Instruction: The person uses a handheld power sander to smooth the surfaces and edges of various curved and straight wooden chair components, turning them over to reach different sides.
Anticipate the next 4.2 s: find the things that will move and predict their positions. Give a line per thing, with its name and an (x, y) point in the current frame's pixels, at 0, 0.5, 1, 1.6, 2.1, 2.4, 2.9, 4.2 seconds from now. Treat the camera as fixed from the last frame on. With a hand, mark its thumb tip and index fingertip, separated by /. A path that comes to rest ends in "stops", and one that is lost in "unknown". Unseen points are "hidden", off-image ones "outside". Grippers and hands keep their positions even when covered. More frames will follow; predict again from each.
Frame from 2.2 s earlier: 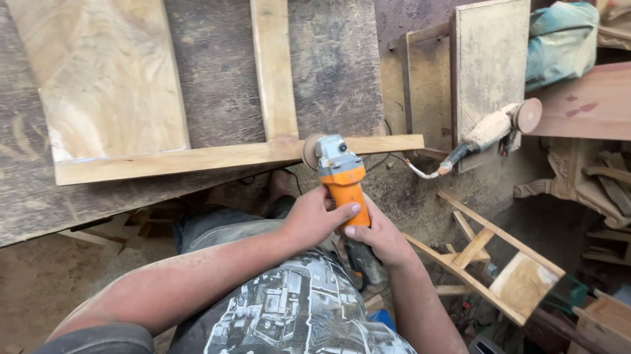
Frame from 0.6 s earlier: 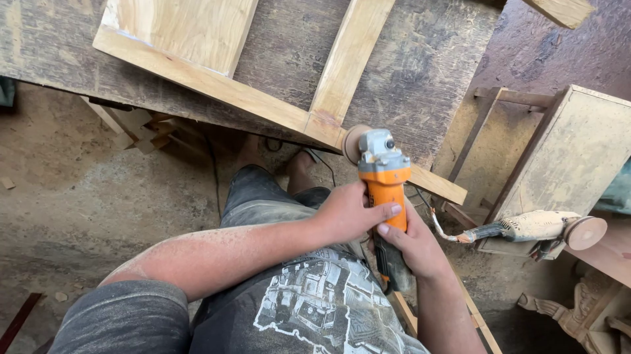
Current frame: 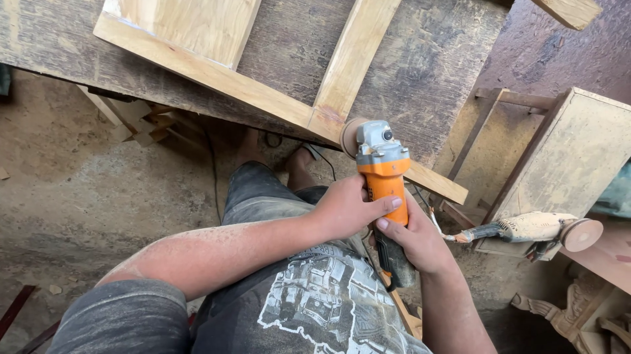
orange handheld power sander: (384, 177) (385, 191) (385, 197) (404, 198) (430, 198) (380, 186) (412, 208) (425, 223)
curved wooden chair back frame: (355, 57) (355, 57) (355, 57) (355, 57) (355, 57) (388, 38) (407, 33) (419, 13)
left hand: (396, 203)/(379, 191) (397, 218)/(379, 205) (397, 225)/(381, 210) (416, 227)/(396, 212) (369, 41)/(357, 6) (385, 17)/outside (370, 21)/outside (357, 15)/outside
right hand: (381, 221)/(377, 189) (383, 235)/(378, 201) (383, 242)/(381, 207) (394, 239)/(392, 209) (407, 223)/(408, 211) (375, 218)/(376, 196) (404, 237)/(406, 213) (418, 248)/(417, 229)

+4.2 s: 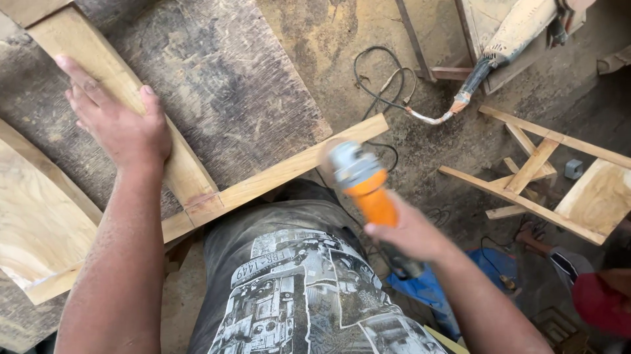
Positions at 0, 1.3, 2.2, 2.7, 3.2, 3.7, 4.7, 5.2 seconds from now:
orange handheld power sander: (368, 193) (358, 198) (285, 207) (268, 207) (376, 182) (317, 198) (280, 196) (378, 193)
curved wooden chair back frame: (133, 103) (125, 104) (173, 123) (175, 126) (162, 128) (141, 114) hidden hidden
left hand: (143, 103)/(67, 67) (137, 104)/(58, 71) (142, 79)/(75, 54) (137, 77)/(72, 54) (136, 80)/(66, 59) (130, 96)/(49, 63) unknown
right hand: (370, 228)/(370, 198) (362, 231)/(363, 198) (290, 247)/(288, 213) (270, 250)/(273, 218) (363, 213)/(368, 199) (326, 235)/(328, 201) (288, 236)/(286, 202) (357, 224)/(365, 199)

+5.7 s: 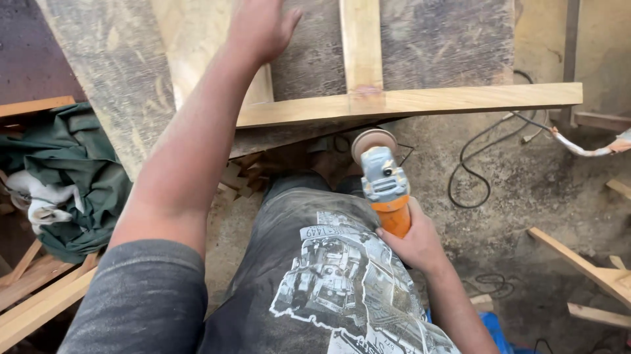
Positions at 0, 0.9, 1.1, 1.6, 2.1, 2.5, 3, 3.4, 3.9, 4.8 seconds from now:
orange handheld power sander: (388, 197) (352, 172) (400, 178) (511, 192) (560, 221) (496, 197) (440, 200) (434, 199) (411, 127) (525, 174)
curved wooden chair back frame: (362, 44) (354, 24) (338, 6) (292, 1) (314, 20) (280, 11) outside outside outside (317, 23)
left hand: (287, 20)/outside (204, 78)/(174, 47) (198, 91)/(169, 60) (174, 94)/(142, 73) outside outside outside outside outside outside
right hand: (379, 230)/(393, 199) (351, 209)/(367, 176) (392, 213)/(409, 182) (488, 218)/(507, 194) (524, 239)/(527, 225) (476, 226)/(490, 195) (419, 239)/(436, 203) (418, 237)/(437, 195) (417, 171)/(426, 136) (499, 208)/(506, 174)

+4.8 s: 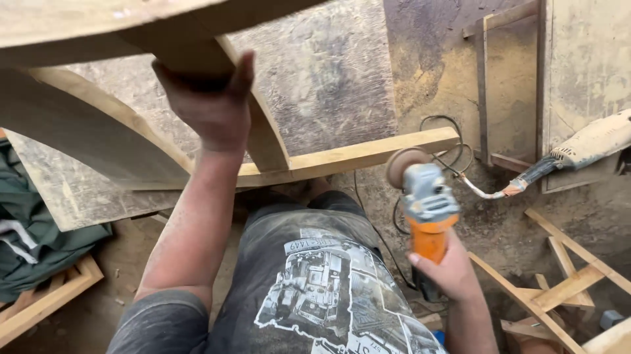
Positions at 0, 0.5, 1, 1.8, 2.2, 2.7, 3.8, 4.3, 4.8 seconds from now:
orange handheld power sander: (432, 224) (343, 210) (336, 203) (413, 188) (500, 184) (477, 218) (377, 173) (482, 136) (547, 169)
curved wooden chair back frame: (246, 98) (243, 133) (239, 131) (231, 142) (236, 137) (260, 88) (310, 224) (305, 230) (290, 227)
left hand: (255, 57)/(182, 40) (289, 130)/(247, 106) (288, 124)/(235, 96) (225, 150)/(174, 123) (226, 145)/(167, 116) (264, 69)/(190, 37) (314, 257)/(301, 249) (309, 264)/(296, 256) (305, 229)/(283, 213)
right hand: (412, 254)/(419, 223) (340, 251)/(348, 221) (334, 242)/(342, 210) (403, 223)/(412, 195) (475, 208)/(483, 194) (455, 238)/(460, 224) (377, 209)/(379, 189) (480, 163)/(481, 158) (527, 202)/(525, 196)

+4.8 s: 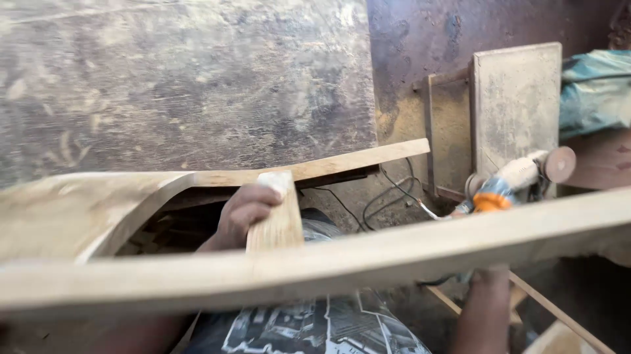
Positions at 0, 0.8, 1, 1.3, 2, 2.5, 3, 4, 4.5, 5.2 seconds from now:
orange handheld power sander: (491, 201) (462, 271) (478, 272) (482, 285) (400, 276) (324, 221) (362, 210) (566, 184) (580, 193) (597, 186)
curved wooden chair back frame: (274, 226) (291, 121) (279, 97) (261, 59) (207, 133) (214, 120) (222, 115) (243, 103) (237, 103) (233, 106)
left hand: (289, 231)/(269, 211) (311, 107)/(300, 77) (286, 60)/(279, 33) (279, 29)/(279, 3) (201, 138)/(165, 117) (164, 94)/(166, 118) (150, 102)/(157, 110) (147, 90)/(151, 108) (137, 87)/(138, 101) (126, 95)/(130, 108)
right hand: (477, 229)/(474, 224) (445, 261)/(421, 253) (454, 267)/(443, 253) (457, 289)/(463, 267) (359, 299)/(380, 262) (299, 267)/(323, 224) (333, 257)/(354, 216) (509, 213)/(511, 183) (528, 227)/(535, 189) (547, 230)/(548, 179)

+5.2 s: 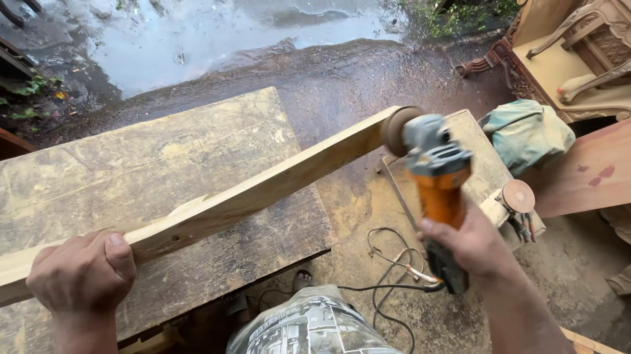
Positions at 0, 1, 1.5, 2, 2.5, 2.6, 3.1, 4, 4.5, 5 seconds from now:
orange handheld power sander: (439, 185) (429, 195) (364, 218) (365, 215) (454, 182) (428, 189) (375, 207) (260, 257) (209, 285) (182, 292)
curved wooden chair back frame: (187, 222) (180, 221) (182, 217) (186, 221) (188, 220) (187, 218) (183, 215) (168, 212) (157, 211) (143, 209)
left hand: (108, 233)/(114, 246) (99, 230)/(105, 243) (100, 226)/(109, 237) (109, 233)/(116, 244) (114, 229)/(118, 244) (112, 229)/(116, 244) (114, 219)/(122, 245) (2, 235)/(19, 253) outside/(18, 250) outside/(11, 251)
right hand: (419, 226)/(422, 194) (411, 232)/(416, 195) (370, 268)/(369, 228) (369, 263)/(369, 221) (430, 217)/(440, 187) (408, 232)/(416, 194) (361, 255)/(367, 216) (237, 311)/(259, 266) (195, 340)/(222, 286) (171, 348)/(203, 291)

